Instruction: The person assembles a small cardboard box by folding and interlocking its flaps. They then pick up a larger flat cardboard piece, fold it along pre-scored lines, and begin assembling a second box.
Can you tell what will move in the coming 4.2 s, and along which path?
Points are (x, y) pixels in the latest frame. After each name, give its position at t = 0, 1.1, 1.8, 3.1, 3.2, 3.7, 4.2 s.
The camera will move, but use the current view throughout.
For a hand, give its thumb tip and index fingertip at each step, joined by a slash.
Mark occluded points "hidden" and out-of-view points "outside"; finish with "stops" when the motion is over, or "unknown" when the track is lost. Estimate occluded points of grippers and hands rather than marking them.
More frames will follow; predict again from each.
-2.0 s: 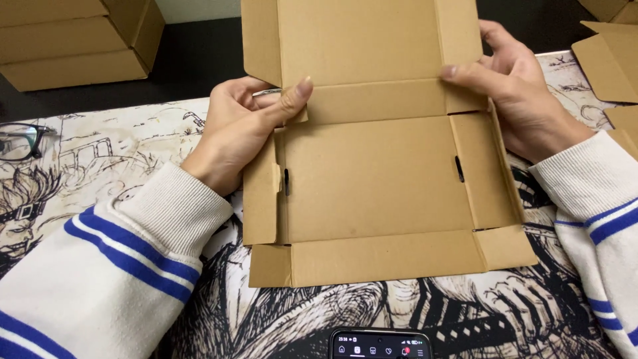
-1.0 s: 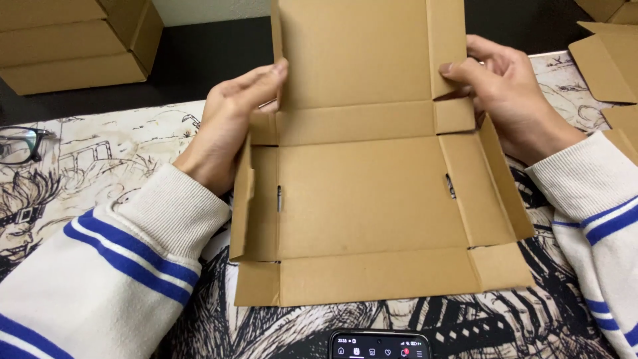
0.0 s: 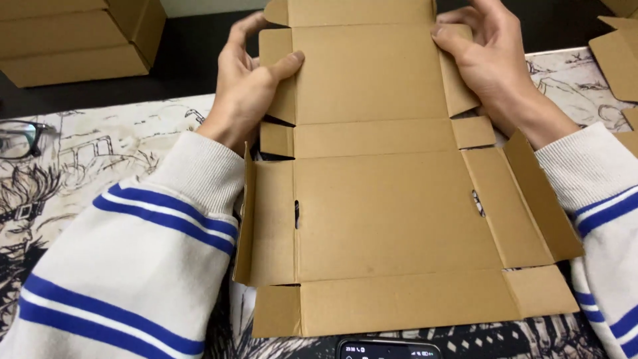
small cardboard mailer box: (379, 175) (378, 169) (356, 111) (354, 103) (353, 99) (325, 26) outside
left hand: (301, 55)/(270, 16) (293, 35)/outside outside (309, 89)/(317, 59) (307, 78)/(316, 50) outside (273, 9)/(258, 26)
right hand: (438, 32)/outside (446, 17)/(448, 4) (364, 101)/(373, 62) (382, 90)/(407, 71) (379, 89)/(404, 75) (390, 39)/outside (442, 26)/outside

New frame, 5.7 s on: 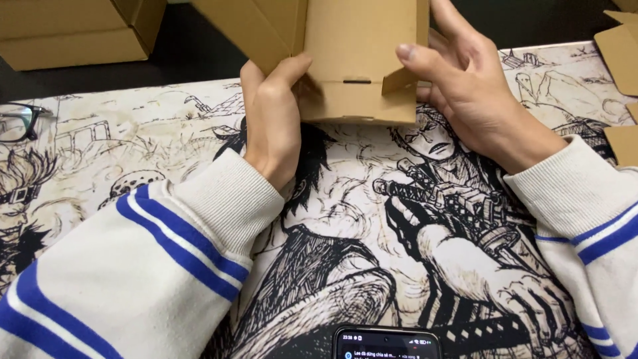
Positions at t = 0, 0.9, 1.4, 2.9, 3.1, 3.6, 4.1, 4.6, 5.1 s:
small cardboard mailer box: (344, 50) (344, 49) (336, 34) (346, 33) (327, 32) (310, 26) (287, 42) stops
left hand: (302, 55)/(286, 60) (312, 38)/(298, 52) (271, 21)/(311, 32) (326, 36)/(345, 56) (334, 48)/(353, 74) (339, 56)/(355, 91) (314, 67)/(316, 79) (315, 67)/(317, 78) (320, 66)/(321, 100)
right hand: (401, 51)/outside (407, 51)/outside (429, 14)/outside (408, 63)/(423, 54) (396, 67)/(407, 44) (360, 77)/(385, 43) (333, 110)/(349, 53) (334, 135)/(358, 63) (332, 132)/(356, 71)

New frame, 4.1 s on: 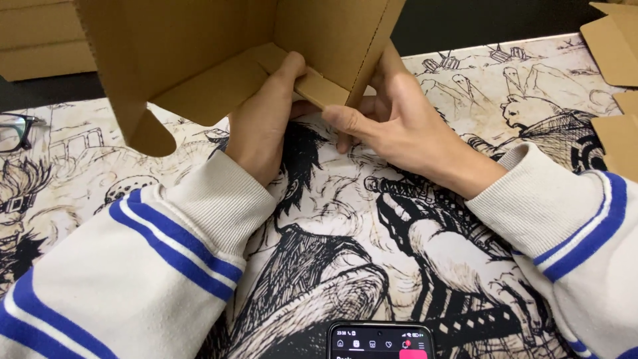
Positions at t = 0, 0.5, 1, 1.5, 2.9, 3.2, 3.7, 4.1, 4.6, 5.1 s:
small cardboard mailer box: (274, 45) (277, 45) (275, 42) (290, 36) (303, 33) (325, 44) (344, 5) (353, 9) (341, 20) (402, 18)
left hand: (301, 69)/(304, 79) (303, 68)/(306, 78) (307, 67)/(310, 101) (306, 58)/(309, 103) (275, 31)/(291, 47) (296, 49)/(282, 37) (272, 13)/(266, 40) (254, 36)/(260, 59) (224, 29)/(205, 45) outside/(322, 26)
right hand: (321, 110)/(335, 53) (324, 135)/(346, 63) (322, 132)/(344, 71) (322, 121)/(341, 75) (338, 96)/(346, 74) (345, 94)/(340, 73) (371, 84)/(360, 46) outside/(395, 19) (419, 32)/(407, 45) (436, 13)/(410, 9)

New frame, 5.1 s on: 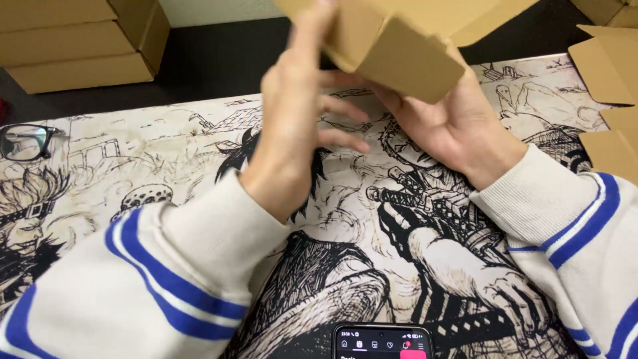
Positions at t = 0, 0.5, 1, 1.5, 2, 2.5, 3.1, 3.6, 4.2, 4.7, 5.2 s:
small cardboard mailer box: (399, 40) (369, 54) (353, 43) (386, 33) (391, 51) (390, 50) (391, 54) (367, 52) (337, 51) (353, 40) (370, 42)
left hand: (308, 13)/(325, 46) (334, 60)/(348, 75) (348, 94)/(366, 81) (369, 102)/(378, 79) (417, 145)/(395, 127) (407, 145)/(393, 131) (395, 131)/(382, 132) (396, 131)/(374, 124) (385, 105)/(375, 97) (321, 46)/(272, 16) (272, 45)/(259, 6)
right hand: (431, 35)/(407, 31) (417, 36)/(397, 31) (467, 2)/(384, 15) (391, 55)/(382, 48) (390, 93)/(402, 71) (390, 96)/(400, 74) (381, 90)/(398, 71) (393, 108)/(399, 108) (401, 68)/(397, 52) (427, 33)/(408, 36) (430, 60)/(415, 63)

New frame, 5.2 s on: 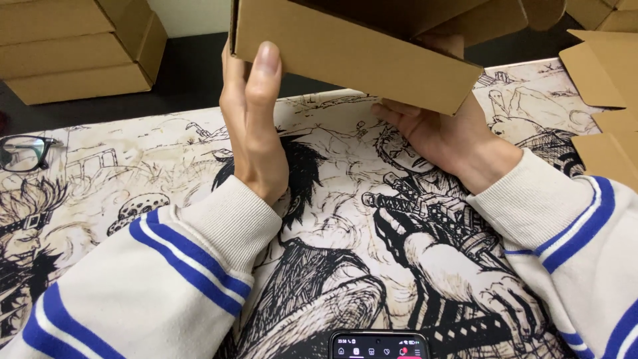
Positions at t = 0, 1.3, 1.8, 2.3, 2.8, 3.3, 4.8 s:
small cardboard mailer box: (364, 50) (382, 49) (344, 66) (345, 75) (346, 78) (350, 82) (346, 88)
left hand: (266, 57)/(254, 17) (303, 54)/(288, 60) (279, 45)/(279, 56) (286, 51)/(258, 38) (291, 53)/(240, 15) (294, 60)/(260, 25) (292, 58)/(260, 37)
right hand: (424, 66)/(409, 69) (468, 44)/(452, 39) (451, 20)/(406, 27) (415, 39)/(416, 5) (414, 44)/outside (417, 44)/(424, 5) (415, 46)/(427, 17)

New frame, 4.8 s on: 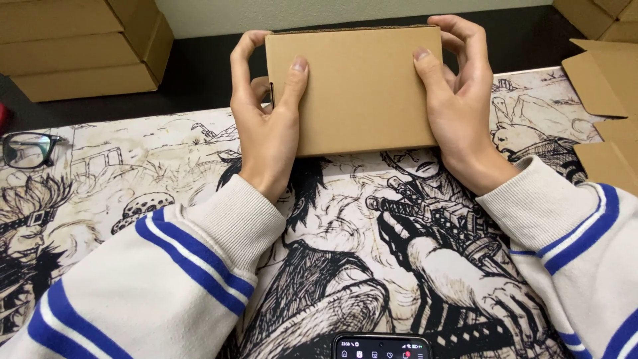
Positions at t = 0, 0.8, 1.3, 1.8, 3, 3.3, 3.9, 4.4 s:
small cardboard mailer box: (355, 92) (357, 23) outside (540, 1) outside stops
flat die-cut cardboard sheet: (609, 102) (609, 102) (609, 102) (609, 102) outside outside outside outside
left hand: (302, 62)/(271, 40) (389, 144)/(428, 127) unknown
right hand: (422, 52)/(435, 24) (396, 42)/(419, 9) outside (534, 16)/(524, 33) outside outside outside (609, 195)/(580, 181)

